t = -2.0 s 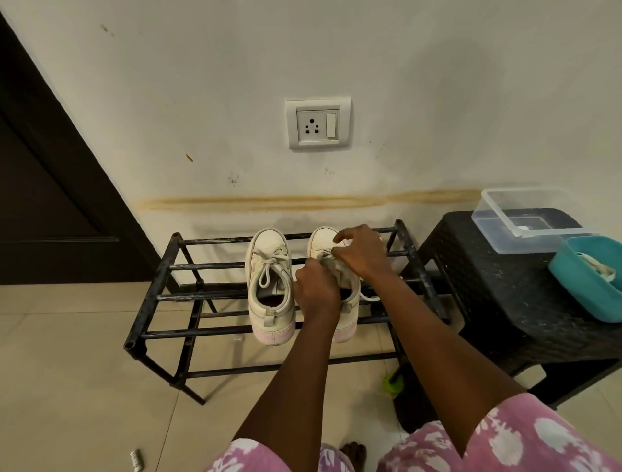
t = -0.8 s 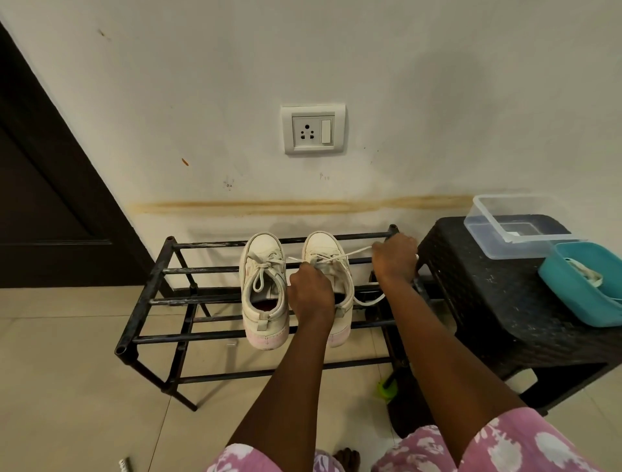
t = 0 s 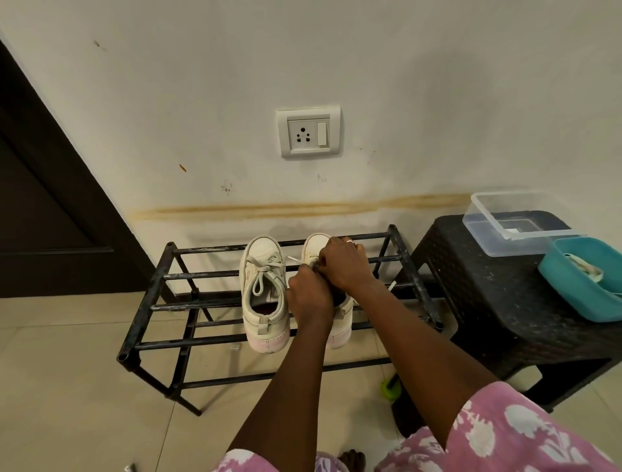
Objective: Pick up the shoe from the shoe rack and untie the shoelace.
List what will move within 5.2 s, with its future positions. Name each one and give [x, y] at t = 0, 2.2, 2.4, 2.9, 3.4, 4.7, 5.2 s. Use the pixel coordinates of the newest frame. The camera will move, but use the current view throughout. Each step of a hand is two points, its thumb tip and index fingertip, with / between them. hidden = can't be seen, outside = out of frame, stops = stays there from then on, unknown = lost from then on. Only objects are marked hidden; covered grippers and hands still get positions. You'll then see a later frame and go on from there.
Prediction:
white shoelace: [318, 261] [331, 257] [344, 259] [342, 259] [324, 254] [339, 255] [323, 250]
left hand: [313, 271]/[307, 272] [310, 242]/[309, 230] [339, 260]/[344, 254] [337, 250]/[335, 248] [292, 234]/[294, 232] [328, 241]/[329, 240] [281, 225]/[284, 223]
right hand: [315, 259]/[325, 252] [349, 265]/[352, 268] [351, 266]/[354, 268] [350, 265]/[353, 267] [348, 267]/[351, 269] [354, 263]/[357, 266] [356, 266]/[357, 267]

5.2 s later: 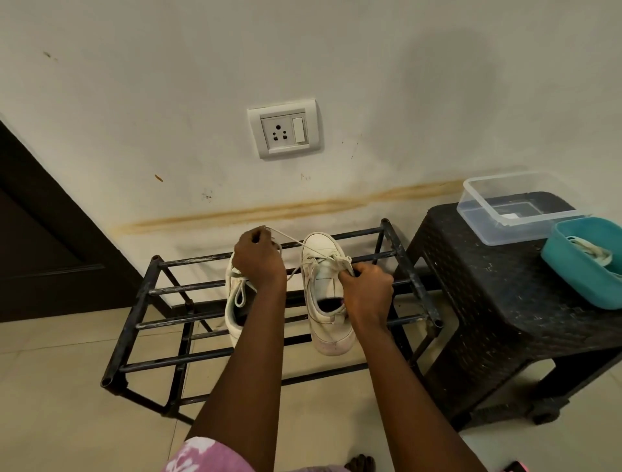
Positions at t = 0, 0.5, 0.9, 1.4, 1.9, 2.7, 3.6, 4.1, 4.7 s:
white shoelace: [309, 253] [316, 259] [333, 258] [328, 258] [313, 257] [330, 258] [331, 259] [325, 258] [317, 258]
left hand: [262, 230]/[265, 228] [299, 243]/[294, 232] [323, 260]/[324, 263] [311, 259]/[312, 266] [285, 251]/[282, 250] [320, 255]/[319, 242] [317, 256]/[312, 256] [306, 245]/[302, 249] [305, 247]/[309, 235]

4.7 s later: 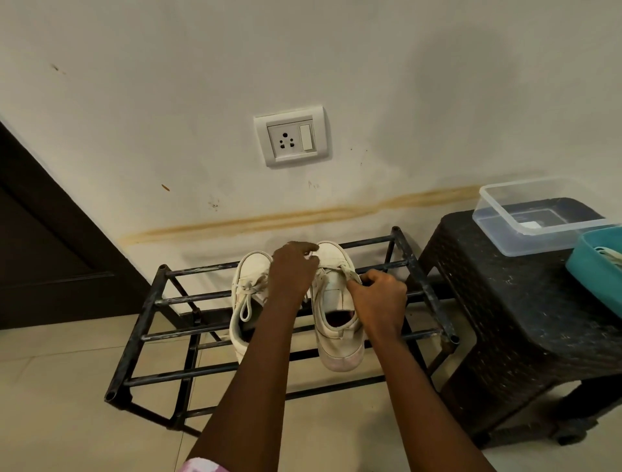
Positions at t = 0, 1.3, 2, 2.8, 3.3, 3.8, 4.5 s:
white shoelace: [326, 269] [320, 268] [342, 268] [318, 267] [340, 268] [318, 267] [340, 268]
left hand: [313, 257]/[316, 245] [303, 255]/[307, 257] [338, 260]/[335, 261] [280, 250]/[274, 244] [336, 265]/[327, 259] [282, 238]/[275, 243] [331, 263]/[323, 261]

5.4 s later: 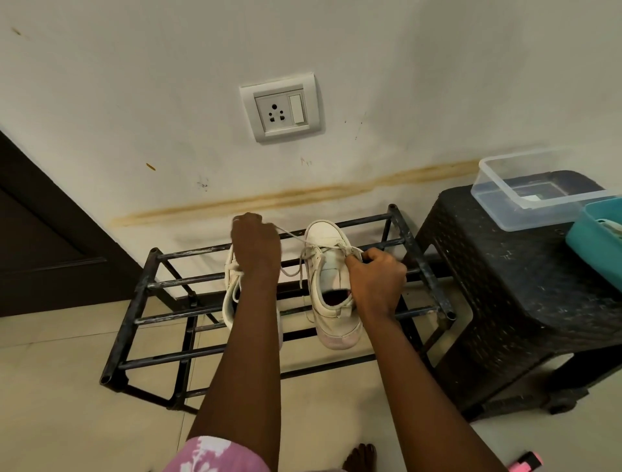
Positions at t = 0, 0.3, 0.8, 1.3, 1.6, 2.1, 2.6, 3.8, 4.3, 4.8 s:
white shoelace: [309, 247] [335, 247] [323, 246] [307, 251] [308, 251] [320, 249] [315, 250] [321, 247] [348, 240] [311, 251]
left hand: [262, 223]/[254, 217] [330, 245]/[322, 241] [305, 231]/[298, 242] [255, 222]/[242, 221] [285, 237]/[288, 241] [330, 250]/[329, 269] [318, 265]/[317, 266] [312, 265]/[312, 263] [312, 271]/[310, 265] [314, 262]/[315, 264]
right hand: [349, 250]/[355, 256] [350, 249]/[354, 259] [350, 250]/[355, 254] [349, 251]/[355, 257] [345, 252]/[349, 254] [332, 242]/[328, 237] [320, 248]/[328, 249] [328, 233]/[333, 227] [406, 213]/[413, 219] [316, 242]/[320, 234]

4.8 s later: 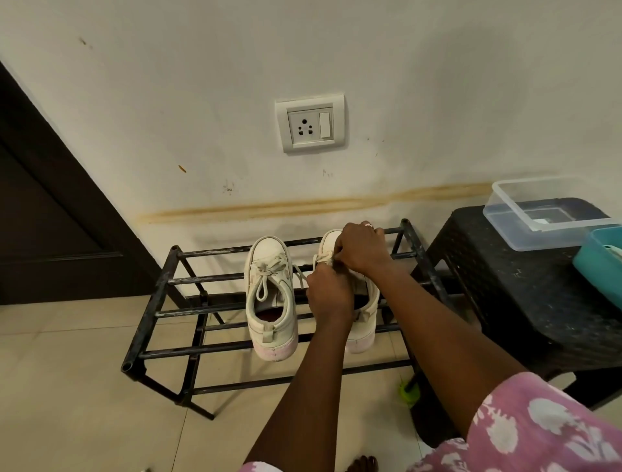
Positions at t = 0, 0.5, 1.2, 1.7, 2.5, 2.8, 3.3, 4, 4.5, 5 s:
white sneaker with pink heel: [354, 289] [352, 286] [355, 287] [352, 286] [351, 286] [352, 286] [353, 288] [339, 285] stops
white shoelace: [328, 258] [367, 247] [332, 256] [371, 246] [377, 244] [367, 254] [382, 260] [352, 248] [365, 247] [371, 254]
left hand: [333, 267]/[332, 270] [330, 276]/[327, 271] [332, 269]/[330, 271] [329, 277]/[327, 272] [329, 276]/[326, 272] [328, 275]/[325, 273] [327, 276]/[323, 272] [313, 273]/[311, 270] stops
right hand: [334, 249]/[338, 242] [417, 218]/[424, 223] [342, 246]/[342, 241] [428, 220]/[436, 224] [379, 237]/[383, 239] [372, 254]/[364, 242] [395, 244]/[393, 257] [354, 242]/[346, 239] [381, 238]/[382, 249] [381, 239]/[379, 238]

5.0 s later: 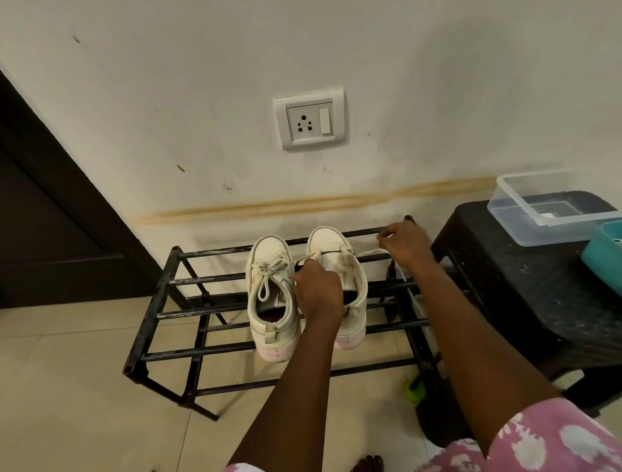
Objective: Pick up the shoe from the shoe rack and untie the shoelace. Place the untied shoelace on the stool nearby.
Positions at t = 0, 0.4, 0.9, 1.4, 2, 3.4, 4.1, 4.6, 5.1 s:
white shoelace: [374, 252] [350, 250] [396, 250] [348, 249] [423, 270] [483, 214] [562, 239] [581, 249] [535, 256]
left hand: [317, 272]/[315, 270] [317, 273]/[314, 270] [317, 273]/[316, 270] [317, 274]/[315, 271] [315, 273]/[313, 270] [469, 178]/[471, 194] [536, 252]/[544, 274] [569, 234]/[600, 231] [504, 248]/[505, 250]
right hand: [384, 236]/[382, 236] [354, 248]/[360, 258] [435, 245]/[439, 249] [349, 247]/[351, 250] [434, 252]/[441, 254] [495, 216]/[493, 210] [578, 177]/[587, 179] [586, 243]/[574, 243] [545, 279]/[533, 272]

